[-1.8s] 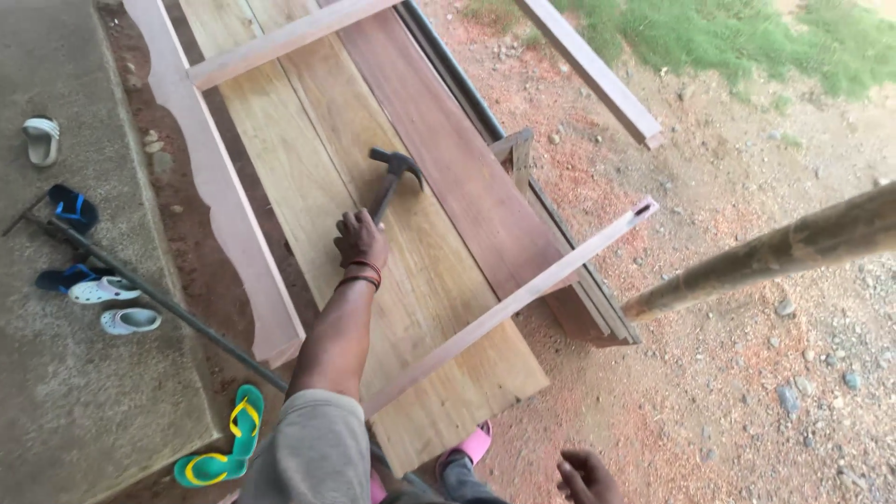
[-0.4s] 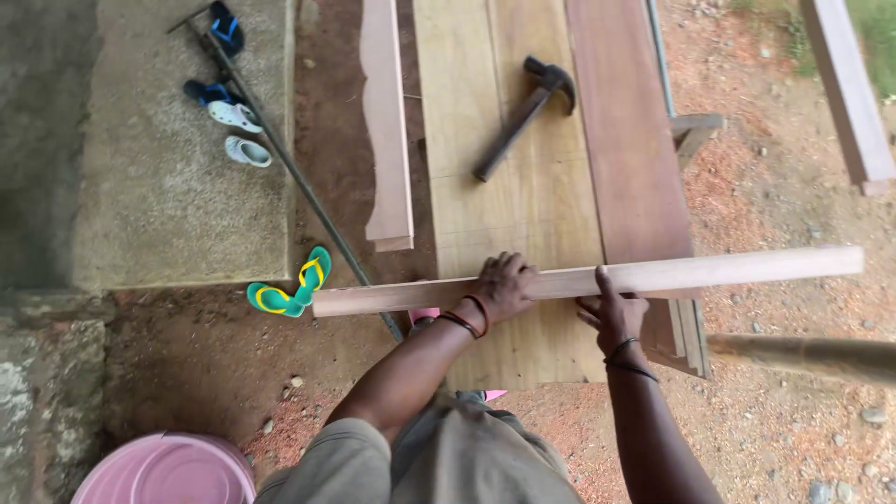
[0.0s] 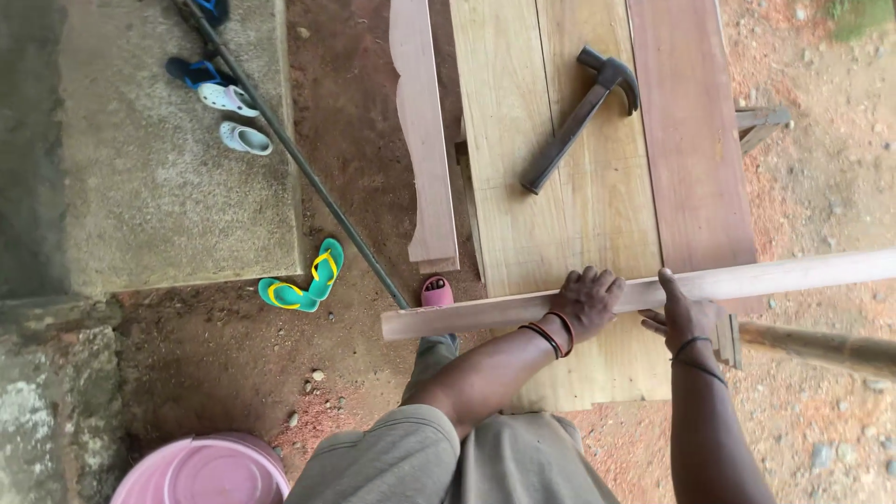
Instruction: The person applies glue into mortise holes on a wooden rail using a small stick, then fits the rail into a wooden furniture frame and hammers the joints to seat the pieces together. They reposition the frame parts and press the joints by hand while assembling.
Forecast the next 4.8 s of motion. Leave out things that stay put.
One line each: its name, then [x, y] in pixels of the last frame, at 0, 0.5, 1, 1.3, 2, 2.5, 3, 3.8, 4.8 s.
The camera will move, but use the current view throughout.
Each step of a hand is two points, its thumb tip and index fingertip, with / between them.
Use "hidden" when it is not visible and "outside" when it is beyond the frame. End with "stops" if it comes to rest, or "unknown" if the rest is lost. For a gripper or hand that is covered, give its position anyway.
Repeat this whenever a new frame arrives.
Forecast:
wooden rail with mortise holes: [651, 293] [657, 293] [645, 273] [648, 273] [654, 276] [657, 281] [665, 280] [643, 271] [615, 287]
wooden furniture frame with scalloped board: [423, 126] [423, 126] [423, 126] [423, 126] [423, 126] [423, 126] [423, 126] [423, 126] [406, 113]
left hand: [612, 318]/[617, 282] [478, 278]/[473, 253] [359, 304]/[344, 290] [357, 306]/[343, 295] [352, 294]/[337, 280] [355, 287]/[341, 269] [371, 253]/[355, 238] [360, 242]/[349, 227] [409, 261]/[455, 255]
right hand: [666, 273]/[670, 282] [667, 270]/[681, 293] [676, 253]/[675, 268] [680, 249]/[677, 262] [686, 251]/[689, 265] [686, 258]/[701, 270] [682, 258]/[694, 270] [623, 315]/[625, 320] [466, 341]/[456, 333]

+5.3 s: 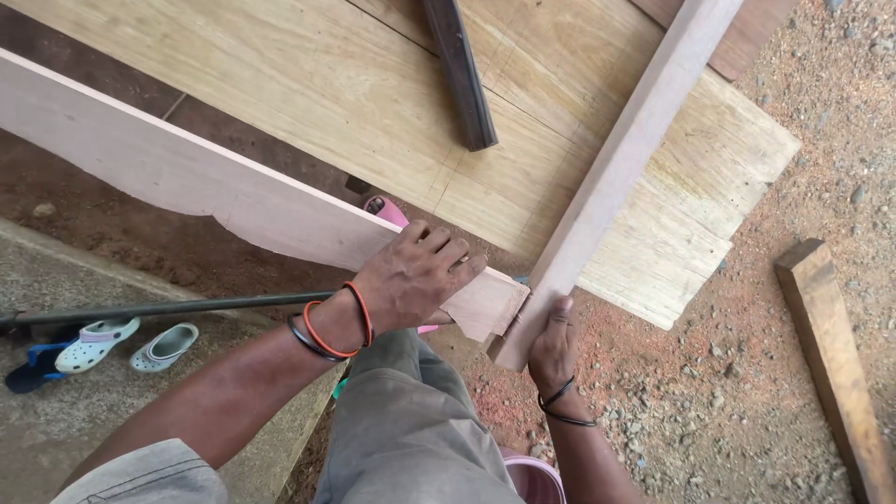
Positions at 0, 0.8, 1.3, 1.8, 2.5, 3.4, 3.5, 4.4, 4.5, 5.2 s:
wooden rail with mortise holes: [650, 112] [641, 117] [645, 109] [648, 107] [648, 103] [640, 112] [640, 115] [646, 119] [646, 119] outside
wooden furniture frame with scalloped board: [217, 185] [224, 179] [217, 183] [218, 184] [223, 182] [219, 179] [219, 177] [174, 212] [181, 244] [592, 206]
left hand: [454, 311]/[482, 257] [455, 303]/[481, 255] [444, 312]/[474, 256] [446, 311]/[473, 259] [445, 307]/[467, 262] [449, 299]/[468, 260] [451, 293]/[468, 260] [423, 361]/[425, 240] [443, 362]/[443, 235] [798, 134]/[761, 56]
right hand: [568, 300]/[537, 301] [562, 300]/[531, 300] [558, 303]/[534, 312] [558, 301]/[536, 290] [555, 300]/[539, 282] [542, 294]/[531, 278] [540, 295]/[529, 279] [613, 445]/[599, 425] [635, 435]/[622, 411] [848, 205]/[820, 194]

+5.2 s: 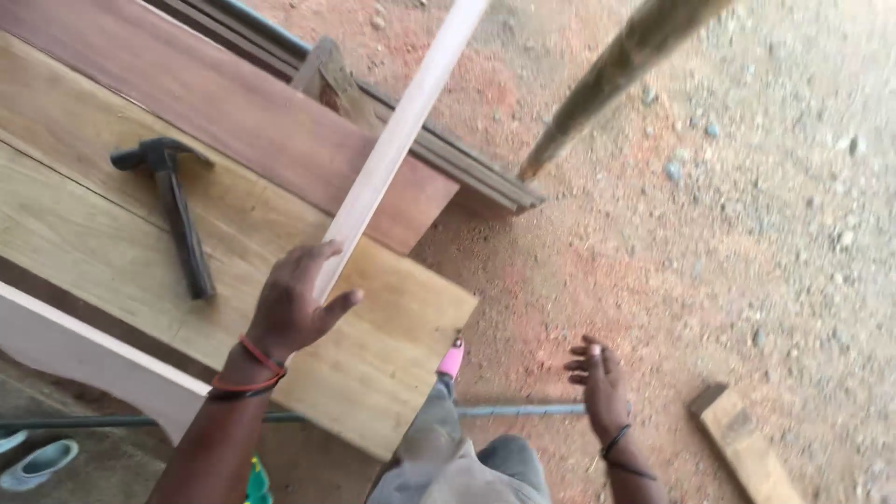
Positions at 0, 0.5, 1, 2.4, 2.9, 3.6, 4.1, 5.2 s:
wooden rail with mortise holes: [358, 207] [356, 172] [361, 208] [362, 159] [378, 156] [400, 162] [402, 169] [406, 170]
wooden furniture frame with scalloped board: [77, 357] [77, 357] [77, 357] outside outside [334, 0] outside [340, 4]
left hand: [359, 290]/[333, 241] [398, 164]/[370, 138] [475, 86]/[457, 65] [425, 46]/outside [436, 56]/[422, 17] [427, 67]/[418, 18] stops
right hand: [594, 345]/[583, 335] [555, 213]/[542, 217] [513, 94]/[492, 116] [491, 74]/[469, 84] [489, 72]/[466, 86] [498, 74]/[476, 87] [492, 77]/[469, 96] [479, 73]/[464, 90]

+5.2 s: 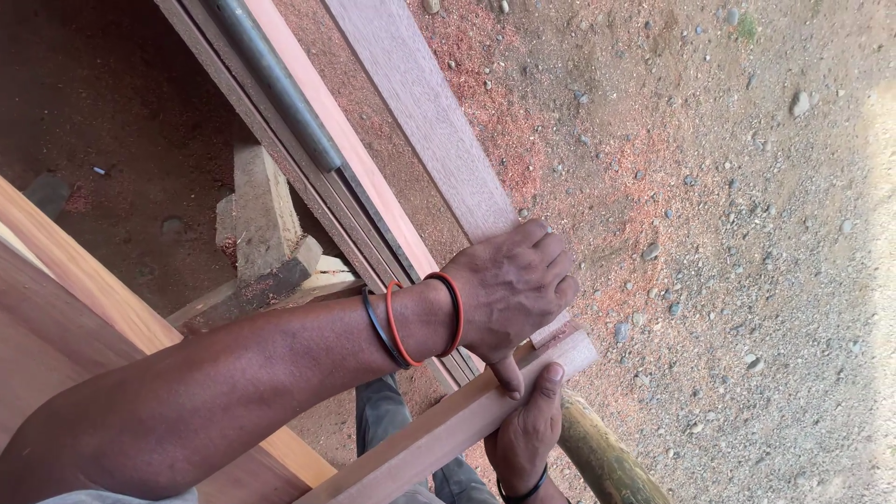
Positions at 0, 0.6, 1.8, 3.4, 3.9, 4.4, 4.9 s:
wooden rail with mortise holes: [395, 465] [375, 483] [331, 433] [75, 489] stops
wooden furniture frame with scalloped board: [420, 112] [386, 87] outside outside outside outside outside
left hand: [501, 399]/[529, 279] [546, 277]/[488, 236] [611, 292]/[578, 222] outside outside outside outside
right hand: [561, 372]/[526, 344] [612, 381]/[544, 328] [599, 341]/[525, 295] outside outside outside outside

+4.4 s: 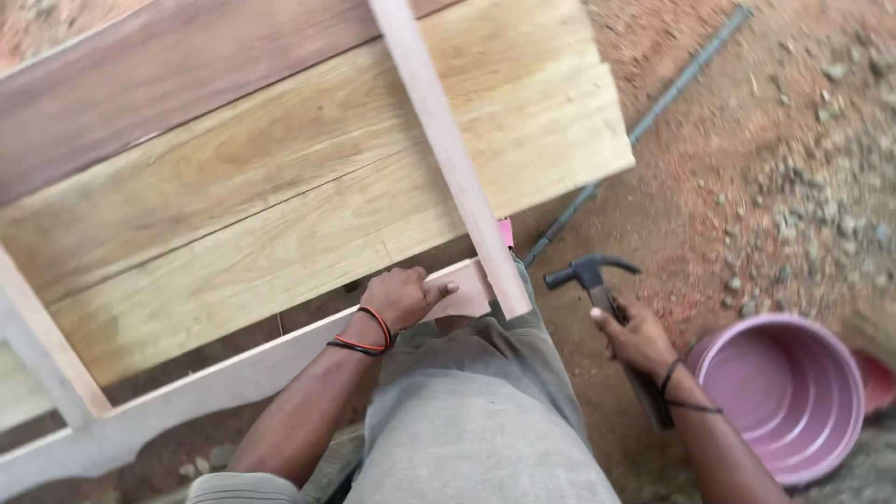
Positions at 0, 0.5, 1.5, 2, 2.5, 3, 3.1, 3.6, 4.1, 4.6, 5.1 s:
claw hammer: [619, 329] [581, 303] [579, 265] [581, 271] [568, 283] [572, 277] [594, 267] outside outside outside outside
wooden furniture frame with scalloped board: [273, 367] [228, 372] [251, 362] [245, 370] [241, 376] [246, 367] [257, 353] outside outside outside outside
left hand: [456, 285]/[417, 289] [446, 281]/[408, 285] [443, 285]/[402, 289] [443, 288]/[401, 296] [445, 288]/[404, 293] [450, 280]/[409, 286] [447, 278]/[411, 278] outside outside outside outside
right hand: [594, 312]/[602, 319] [562, 312]/[566, 299] [556, 275]/[565, 252] [553, 274]/[562, 252] [537, 284]/[547, 259] [546, 278]/[549, 256] [568, 267]/[576, 245] outside outside outside outside

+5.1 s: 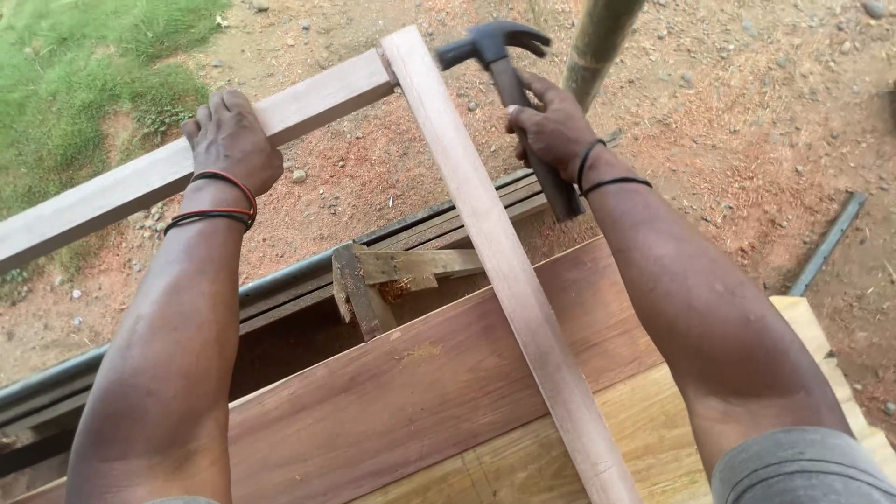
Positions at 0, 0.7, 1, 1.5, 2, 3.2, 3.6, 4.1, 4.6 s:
claw hammer: [521, 112] [511, 118] [552, 88] [493, 114] [496, 107] outside outside outside outside
wooden furniture frame with scalloped board: [140, 182] [147, 176] [147, 170] [143, 185] [136, 196] outside outside outside outside
left hand: [260, 148]/[238, 112] [263, 151]/[239, 112] [256, 148]/[230, 109] [254, 151]/[228, 113] [257, 160]/[231, 123] outside outside outside outside
right hand: [514, 109]/[522, 64] [507, 115]/[515, 68] [520, 102]/[523, 67] [501, 108]/[508, 77] [486, 119]/[488, 76] outside outside outside outside

